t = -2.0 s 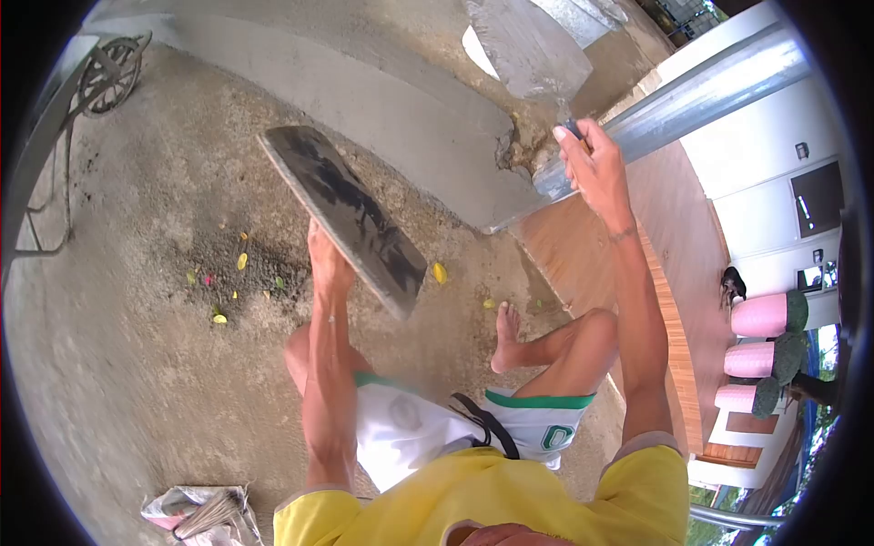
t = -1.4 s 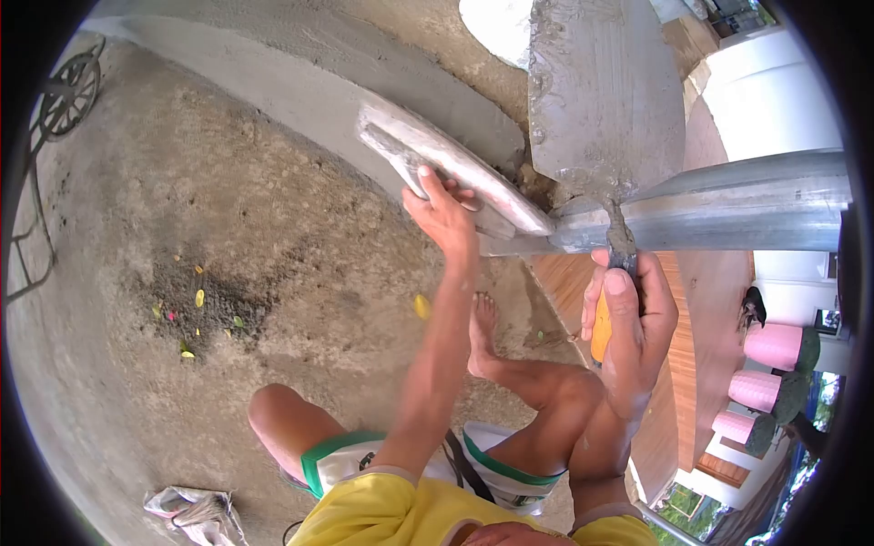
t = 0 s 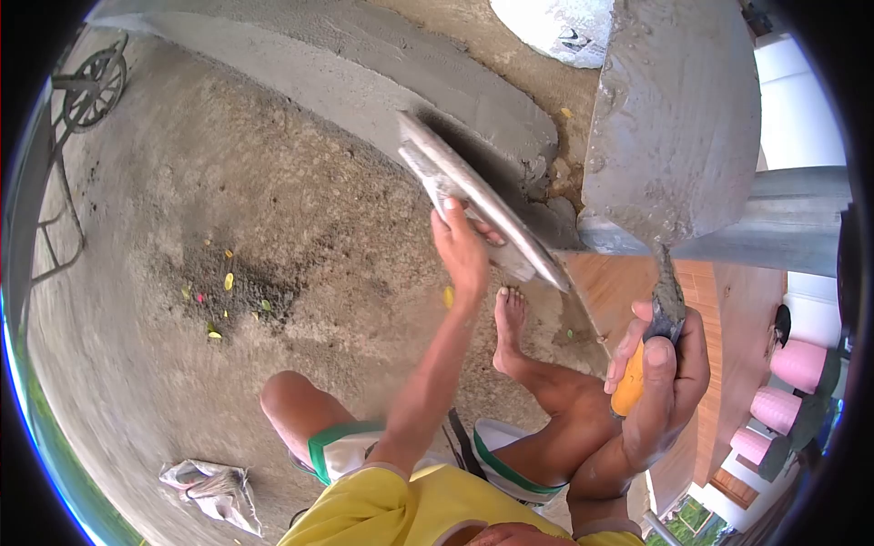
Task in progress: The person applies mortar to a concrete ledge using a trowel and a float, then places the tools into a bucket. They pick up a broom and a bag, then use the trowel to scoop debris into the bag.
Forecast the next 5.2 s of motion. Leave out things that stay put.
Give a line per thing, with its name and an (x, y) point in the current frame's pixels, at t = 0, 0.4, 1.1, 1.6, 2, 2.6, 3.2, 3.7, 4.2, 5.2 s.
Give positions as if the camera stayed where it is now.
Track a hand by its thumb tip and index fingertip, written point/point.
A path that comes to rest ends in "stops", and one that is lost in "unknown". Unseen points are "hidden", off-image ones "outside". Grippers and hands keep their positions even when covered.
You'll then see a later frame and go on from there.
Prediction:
rectangular plastering float: (481, 201) (330, 85) (316, 232) (312, 321) (184, 529) (498, 97) (350, 31) (459, 87) (341, 17) (498, 17)
pointed trowel with orange handle: (672, 157) (682, 164) (336, 113) (233, 308) (146, 416) (294, 413) (431, 381) (396, 375) (406, 368) (399, 342)
left hand: (451, 197)/(462, 199) (294, 85)/(313, 89) (335, 278)/(353, 268) (304, 387)/(315, 365) unknown
right hand: (664, 338)/(644, 309) (675, 332)/(655, 308) (417, 375)/(432, 306) (340, 395)/(329, 371) (266, 524)/(276, 515) (489, 88)/(524, 99) (320, 16)/(345, 16) (459, 91)/(491, 95) outside outside/(516, 14)

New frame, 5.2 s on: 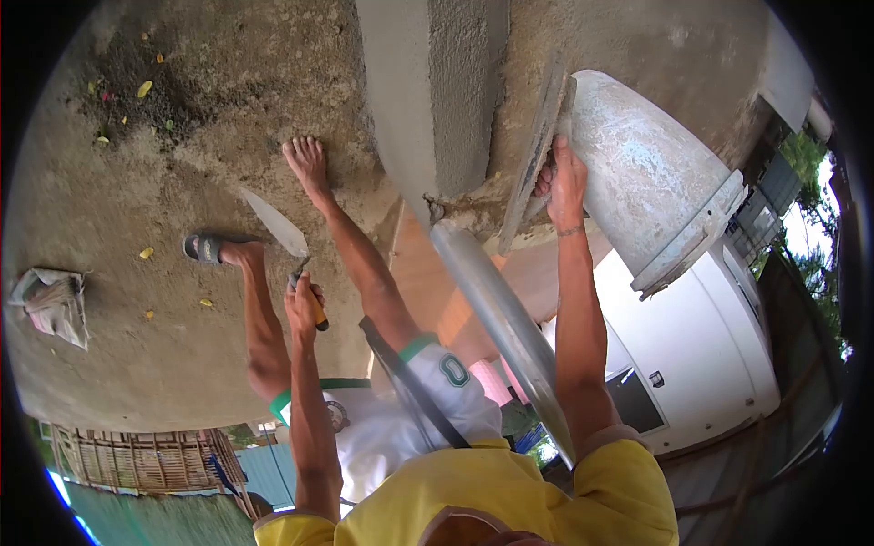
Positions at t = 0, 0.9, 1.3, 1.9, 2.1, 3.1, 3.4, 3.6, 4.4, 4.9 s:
rectangular plastering float: (538, 150) (505, 35) (474, 114) (515, 102) (468, 50) outside (488, 60) (492, 142) outside (489, 64)
right hand: (560, 134)/(547, 159) outside (490, 108)/(483, 129) (551, 73)/(534, 105) outside/(500, 33) outside (494, 52)/(499, 77) (501, 138)/(495, 159) unknown

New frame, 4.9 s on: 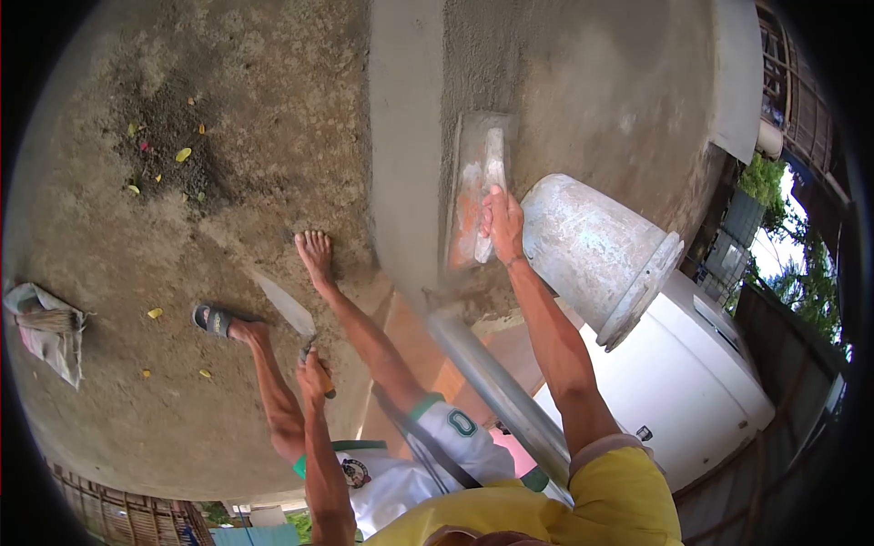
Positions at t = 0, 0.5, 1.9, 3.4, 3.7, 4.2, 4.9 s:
rectangular plastering float: (479, 184) (503, 68) (484, 166) (498, 190) (478, 258) (515, 255) (445, 299)
pointed trowel with orange handle: (296, 317) (303, 329) (295, 331) (299, 328) (298, 319) (297, 326) (272, 325)
left hand: (313, 350)/(319, 359) (319, 359)/(323, 366) (311, 363)/(316, 371) (313, 359)/(316, 368) (313, 353)/(317, 364) (310, 360)/(315, 371) (280, 360)/(284, 374)
right hand: (497, 189)/(489, 206) (522, 11)/(514, 29) (500, 161)/(491, 178) (530, 163)/(514, 185) (493, 261)/(483, 278) (538, 266)/(517, 280) (477, 307)/(450, 308)

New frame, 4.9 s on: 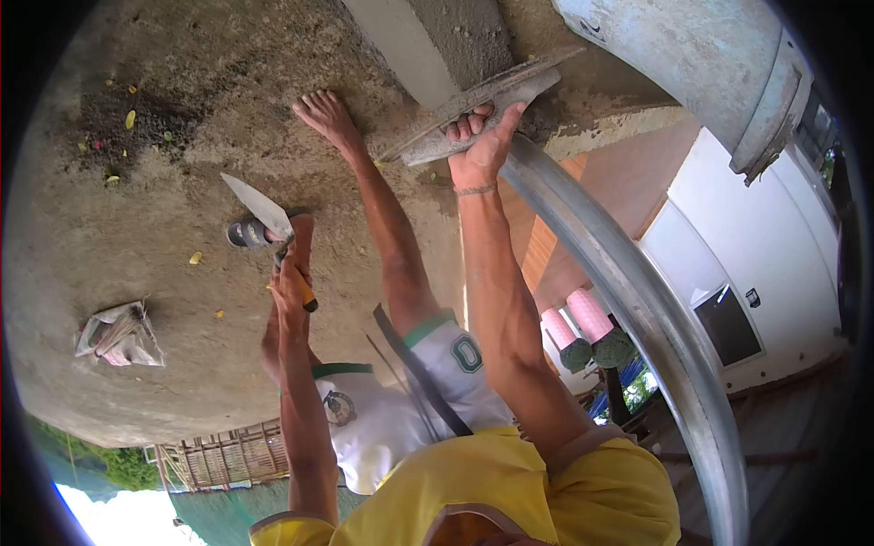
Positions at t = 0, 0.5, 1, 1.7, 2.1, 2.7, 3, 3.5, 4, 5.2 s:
rectangular plastering float: (475, 106) (551, 133) (473, 105) (488, 40) outside (523, 41) outside (484, 27) (557, 21) outside
pointed trowel with orange handle: (270, 218) (281, 214) (293, 220) (291, 208) (301, 207) (307, 191) (312, 194) (297, 203) (290, 207) (299, 207)
left hand: (292, 255)/(302, 269) (302, 253)/(310, 260) (312, 253)/(319, 260) (318, 241)/(329, 251) (325, 240)/(335, 250) (330, 223)/(340, 233) (334, 224)/(343, 235) (321, 232)/(332, 240) (316, 236)/(328, 245) (324, 237)/(337, 246)
right hand: (531, 109)/(487, 117) (605, 134)/(558, 146) (511, 96)/(488, 120) (493, 42)/(503, 55) unknown

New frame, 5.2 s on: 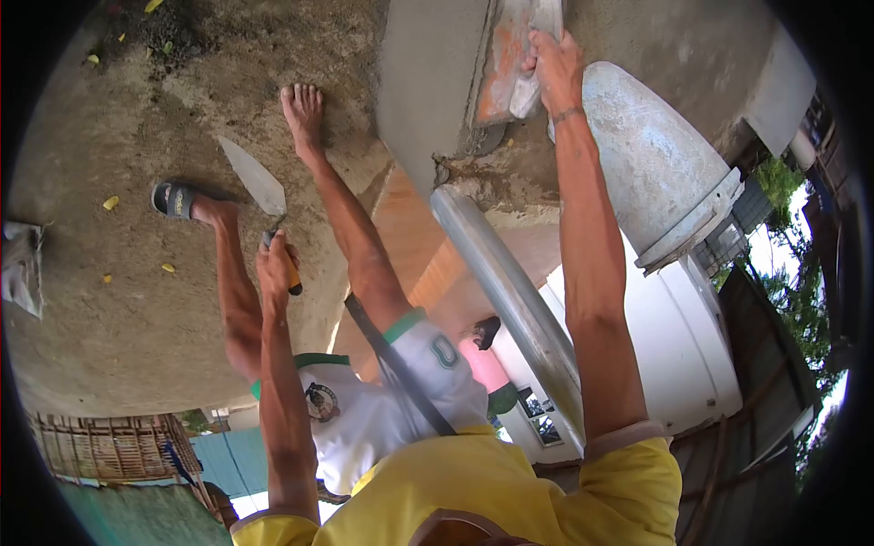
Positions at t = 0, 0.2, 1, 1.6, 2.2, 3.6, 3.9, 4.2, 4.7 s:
rectangular plastering float: (519, 52) (580, 20) (444, 123) (564, 75) (521, 73) (538, 16) (521, 78) (505, 136) (430, 101)
pointed trowel with orange handle: (265, 191) (262, 196) (238, 200) (280, 174) (274, 185) (269, 179) (264, 180) (259, 181) (237, 189)
left hand: (279, 231)/(286, 245) (278, 236)/(284, 250) (251, 242)/(255, 249) (287, 222)/(290, 237) stops
right hand: (532, 32)/(530, 32) outside (405, 131)/(416, 147) (577, 121)/(550, 127) (531, 74)/(521, 98) outside/(546, 11) unknown

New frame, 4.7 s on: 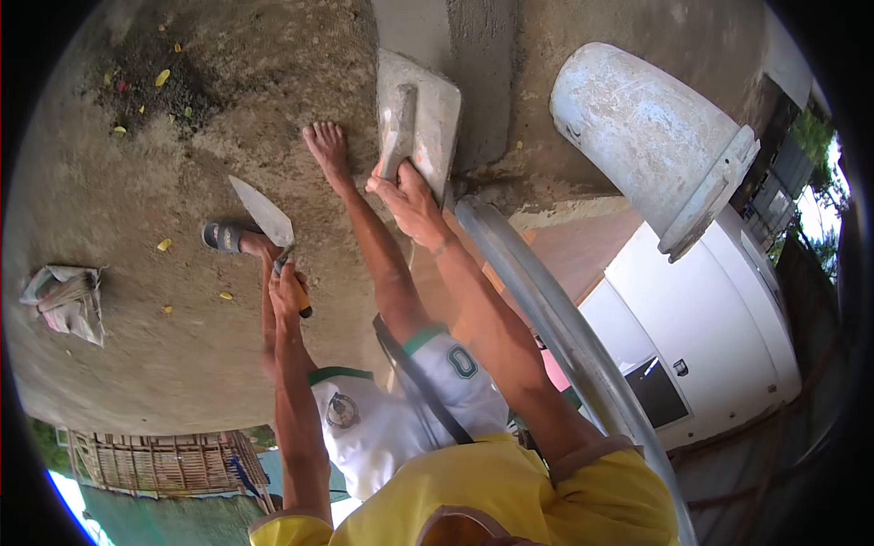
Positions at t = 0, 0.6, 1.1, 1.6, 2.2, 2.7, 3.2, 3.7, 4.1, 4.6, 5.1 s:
rectangular plastering float: (415, 126) (437, 56) (416, 133) (436, 50) (436, 53) (501, 135) (499, 4) (481, 97) outside (488, 116) hidden
pointed trowel with orange handle: (273, 225) (293, 229) (281, 232) (278, 243) (292, 245) (211, 164) (211, 145) (220, 134) (235, 140) (240, 149) (220, 141)
left hand: (288, 259)/(295, 268) (306, 264)/(310, 275) (297, 267)/(303, 278) (297, 273)/(303, 282) (309, 274)/(316, 283) (232, 209)/(244, 228) (224, 186)/(232, 205) (232, 176)/(239, 196) (247, 180)/(252, 199) (251, 189)/(257, 204) (235, 184)/(242, 202)
right hand: (376, 182)/(383, 179) (387, 57)/(399, 65) (381, 163)/(398, 163) (377, 43)/(394, 57) (391, 70)/(401, 74) (498, 159)/(503, 181) outside/(509, 28) (485, 115)/(488, 129) outside (484, 122)/(482, 137) outside

